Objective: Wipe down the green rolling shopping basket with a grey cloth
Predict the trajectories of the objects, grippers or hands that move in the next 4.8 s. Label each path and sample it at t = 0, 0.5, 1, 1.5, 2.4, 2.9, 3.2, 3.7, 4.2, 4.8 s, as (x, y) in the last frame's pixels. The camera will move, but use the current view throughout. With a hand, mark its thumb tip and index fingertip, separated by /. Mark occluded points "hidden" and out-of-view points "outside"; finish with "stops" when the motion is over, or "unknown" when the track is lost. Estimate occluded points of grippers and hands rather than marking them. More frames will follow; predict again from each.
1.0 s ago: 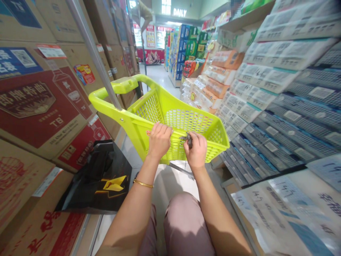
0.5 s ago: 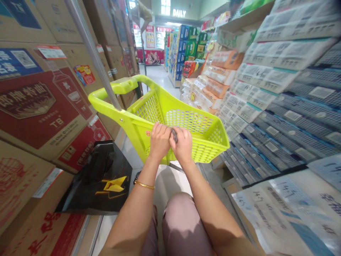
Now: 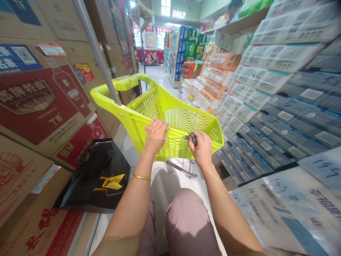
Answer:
small grey cloth: (192, 139) (180, 136) (180, 139) (177, 135) (184, 138) (186, 140) (202, 144) (184, 139) (204, 144) (184, 139)
left hand: (168, 128)/(169, 129) (176, 133)/(178, 132) (172, 131)/(174, 132) (175, 133)/(176, 134) (177, 135)/(179, 135) (180, 137)/(182, 136) stops
right hand: (190, 139)/(191, 132) (178, 136)/(179, 130) (181, 141)/(181, 133) (177, 137)/(177, 130) (183, 138)/(183, 132) (185, 141)/(185, 134) (200, 144)/(200, 138) (181, 139)/(182, 133) (202, 144)/(203, 138) (183, 140)/(183, 133)

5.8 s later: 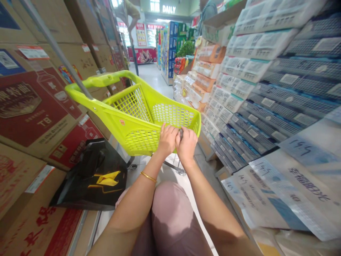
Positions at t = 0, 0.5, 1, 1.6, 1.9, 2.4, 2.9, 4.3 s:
lime green rolling shopping basket: (144, 116) (142, 116) (142, 116) (151, 117) (153, 114) (149, 114) (146, 115) (149, 113)
small grey cloth: (181, 133) (188, 139) (181, 136) (189, 141) (177, 137) (180, 143) (169, 139) (174, 141)
left hand: (178, 133)/(180, 131) (177, 133)/(178, 133) (177, 133)/(177, 136) (184, 136)/(183, 139) (174, 132)/(175, 135) (170, 132)/(170, 134) (166, 132)/(167, 134) (164, 131)/(165, 134)
right hand: (179, 134)/(181, 128) (186, 140)/(186, 134) (178, 136)/(179, 131) (184, 140)/(186, 135) (174, 138)/(175, 132) (177, 144)/(176, 136) (168, 141)/(168, 133) (171, 142)/(170, 136)

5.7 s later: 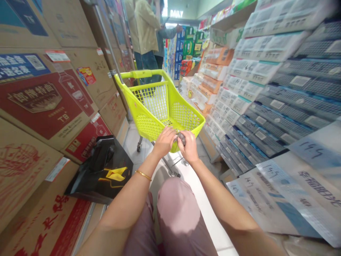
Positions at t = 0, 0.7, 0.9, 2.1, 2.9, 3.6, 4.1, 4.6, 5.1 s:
small grey cloth: (181, 138) (179, 146) (180, 144) (175, 138) (174, 143) (175, 144) (173, 142) stops
left hand: (176, 136)/(178, 134) (169, 145)/(170, 140) (169, 143)/(172, 140) (171, 140)/(173, 141) (168, 140)/(171, 142) stops
right hand: (179, 139)/(179, 132) (177, 152)/(177, 145) (179, 148)/(180, 141) (175, 142)/(173, 138) (172, 145)/(170, 141) (173, 149)/(170, 147) (172, 144)/(169, 141) (173, 148)/(169, 145) (172, 144)/(170, 140)

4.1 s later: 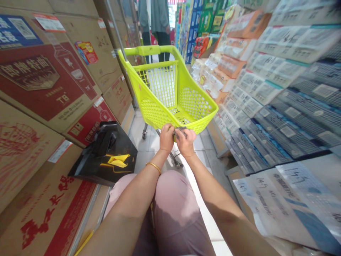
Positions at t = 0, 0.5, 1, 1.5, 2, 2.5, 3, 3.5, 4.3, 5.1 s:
small grey cloth: (178, 132) (180, 133) (180, 130) (180, 139) (185, 124) (189, 118) (193, 117) (178, 122) (194, 122) (192, 123)
left hand: (172, 130)/(176, 132) (172, 129)/(175, 132) (172, 129)/(176, 131) (171, 130)/(176, 131) (180, 123)/(184, 115) (185, 119)/(187, 112) (188, 124)/(187, 125) (170, 127)/(174, 128) stops
right hand: (177, 134)/(174, 130) (178, 138)/(174, 135) (178, 134)/(176, 130) (180, 144)/(177, 140) (183, 126)/(182, 118) (187, 120)/(186, 116) (195, 118)/(194, 116) (177, 124)/(179, 120) (192, 123)/(194, 118) (190, 123)/(191, 119)

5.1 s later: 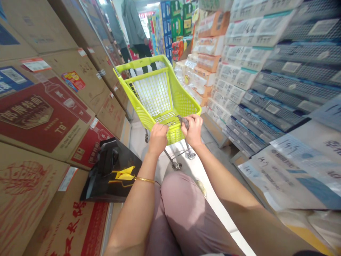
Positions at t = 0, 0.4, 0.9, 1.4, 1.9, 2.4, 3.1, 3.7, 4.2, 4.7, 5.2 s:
lime green rolling shopping basket: (160, 101) (160, 100) (160, 100) (161, 99) (160, 100) (160, 99) (158, 100) (158, 100) (152, 101) stops
small grey cloth: (184, 122) (177, 125) (177, 125) (174, 126) (179, 124) (168, 130) (174, 125) (181, 122) (170, 124) (168, 126) (157, 128)
left hand: (166, 130)/(170, 130) (166, 130)/(170, 131) (166, 130)/(169, 131) (167, 130)/(170, 131) (165, 131)/(169, 131) (164, 131)/(167, 134) (161, 129)/(165, 131) (160, 130)/(163, 130) (152, 141)/(154, 136) (152, 141)/(154, 134) (154, 137)/(155, 133)
right hand: (183, 124)/(183, 119) (175, 126)/(176, 121) (176, 127)/(176, 122) (173, 127)/(173, 122) (179, 125)/(179, 121) (167, 132)/(167, 126) (173, 127)/(173, 121) (180, 125)/(180, 120) (171, 128)/(171, 122) (168, 131)/(168, 124) (158, 132)/(156, 127)

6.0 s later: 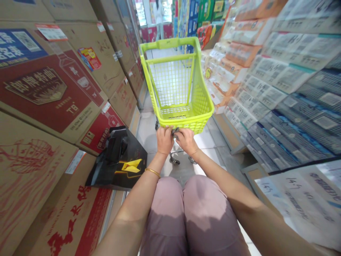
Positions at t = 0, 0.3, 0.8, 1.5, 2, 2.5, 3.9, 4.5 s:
small grey cloth: (175, 132) (174, 120) (176, 134) (174, 131) (179, 133) (178, 132) (176, 136) (174, 128)
right hand: (177, 136)/(174, 134) (176, 124)/(173, 119) (177, 138)/(174, 136) (176, 132)/(174, 129) (178, 136)/(176, 133) (180, 136)/(178, 132) (176, 139)/(172, 136) (176, 129)/(174, 124)

